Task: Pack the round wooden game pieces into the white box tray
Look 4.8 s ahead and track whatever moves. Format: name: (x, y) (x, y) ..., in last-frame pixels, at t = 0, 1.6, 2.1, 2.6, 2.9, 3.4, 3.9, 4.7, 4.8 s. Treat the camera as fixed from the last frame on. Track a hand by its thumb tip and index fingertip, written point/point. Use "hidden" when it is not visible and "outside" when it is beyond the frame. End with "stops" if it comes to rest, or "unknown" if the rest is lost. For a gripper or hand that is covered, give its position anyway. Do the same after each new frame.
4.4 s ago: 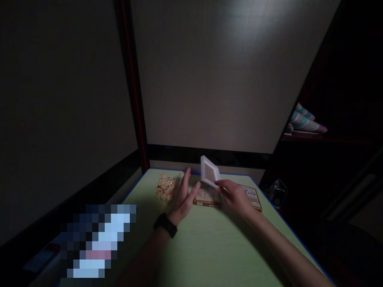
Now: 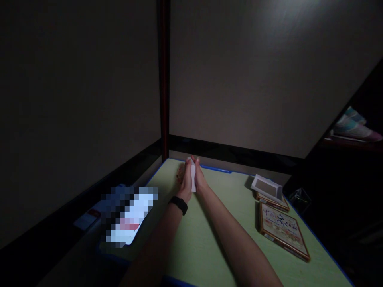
white box tray: (193, 175) (202, 174) (200, 173) (199, 173) (196, 168) (193, 167) (180, 165) (229, 195) (231, 199)
left hand: (190, 160)/(195, 159) (207, 176)/(204, 164) (202, 177)/(205, 167) (198, 177)/(205, 165) (195, 175)/(199, 160) (192, 174)/(196, 161) (176, 163)/(175, 156) (216, 180)/(215, 171) (219, 186)/(222, 179)

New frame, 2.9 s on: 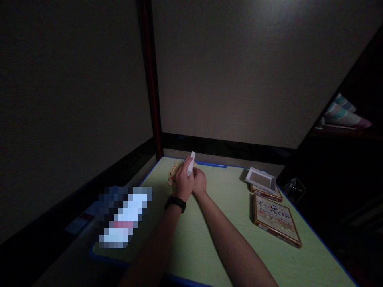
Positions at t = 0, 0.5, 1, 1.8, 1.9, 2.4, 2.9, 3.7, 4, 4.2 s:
white box tray: (190, 165) (187, 163) (174, 162) (225, 189) (228, 193) (232, 200) (231, 198) (230, 199) stops
printed game box lid: (275, 218) (275, 218) (275, 218) (275, 218) (275, 218) (274, 214) (274, 200) stops
left hand: (189, 172)/(192, 157) (186, 170)/(189, 157) (169, 160)/(168, 153) (210, 175)/(208, 166) (213, 180)/(216, 174) (232, 212)/(229, 198) (228, 202)/(229, 200) (203, 190)/(206, 180) (193, 194)/(193, 178) (192, 189)/(192, 175)
right hand: (190, 172)/(188, 172) (190, 174)/(186, 176) (197, 171)/(194, 167) (235, 184)/(230, 179) (239, 189)/(233, 185) (252, 213)/(250, 204) (259, 202)/(255, 191) (239, 217)/(230, 210) (239, 222)/(231, 214) (235, 211)/(225, 202)

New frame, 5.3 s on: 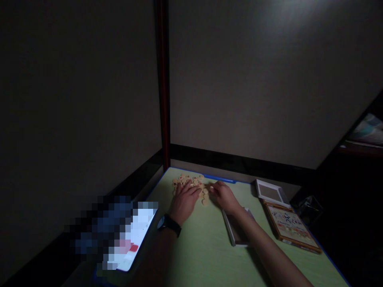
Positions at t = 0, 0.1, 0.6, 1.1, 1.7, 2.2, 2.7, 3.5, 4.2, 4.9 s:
left hand: (196, 196)/(203, 190) (196, 196)/(203, 191) (200, 202)/(204, 195) (203, 209)/(198, 204) (202, 206)/(199, 202) (179, 189)/(175, 191) (179, 192)/(177, 191) (187, 190)/(187, 190) (190, 197)/(192, 195) (197, 199)/(203, 195)
right hand: (212, 190)/(208, 191) (215, 193)/(210, 192) (215, 200)/(210, 201) (217, 204)/(211, 203) (210, 203)/(203, 201) (209, 203)/(204, 206) (212, 202)/(207, 206) (213, 195)/(207, 193) (210, 204)/(207, 206) (210, 191)/(206, 192)

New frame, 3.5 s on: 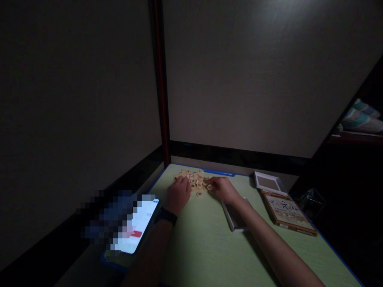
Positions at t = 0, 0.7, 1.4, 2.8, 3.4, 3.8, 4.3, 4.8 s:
left hand: (187, 183)/(187, 184) (190, 190)/(192, 189) (197, 192)/(203, 188) (196, 192)/(199, 189) (195, 200)/(197, 199) (192, 195)/(194, 194) (187, 191)/(189, 189) (184, 180)/(187, 178)
right hand: (213, 187)/(206, 186) (209, 196)/(207, 198) (210, 184)/(205, 186) (206, 190)/(201, 189) (208, 189)/(205, 193) (202, 190)/(198, 192) (207, 190)/(199, 191) (202, 189)/(198, 190)

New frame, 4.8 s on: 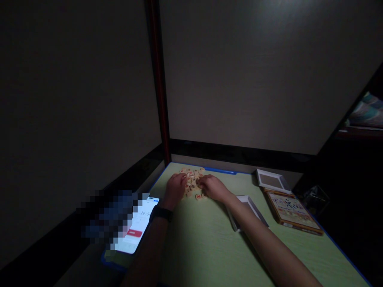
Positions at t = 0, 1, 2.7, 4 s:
left hand: (185, 178)/(188, 177) (190, 188)/(191, 191) (188, 196)/(190, 192) (190, 192)/(189, 196)

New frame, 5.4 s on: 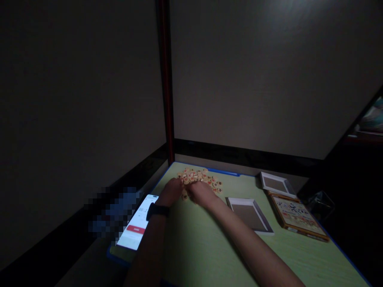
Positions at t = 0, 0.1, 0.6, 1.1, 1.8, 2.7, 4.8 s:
left hand: (181, 185)/(183, 188) (180, 184)/(183, 185) (185, 187)/(188, 188) (190, 196)/(192, 194) (185, 191)/(186, 193) (187, 191)/(190, 192) unknown
right hand: (192, 192)/(188, 192) (191, 192)/(186, 191) (199, 186)/(192, 183) (201, 189)/(194, 185) (193, 210)/(189, 204) (201, 190)/(198, 188) (211, 181)/(209, 180)

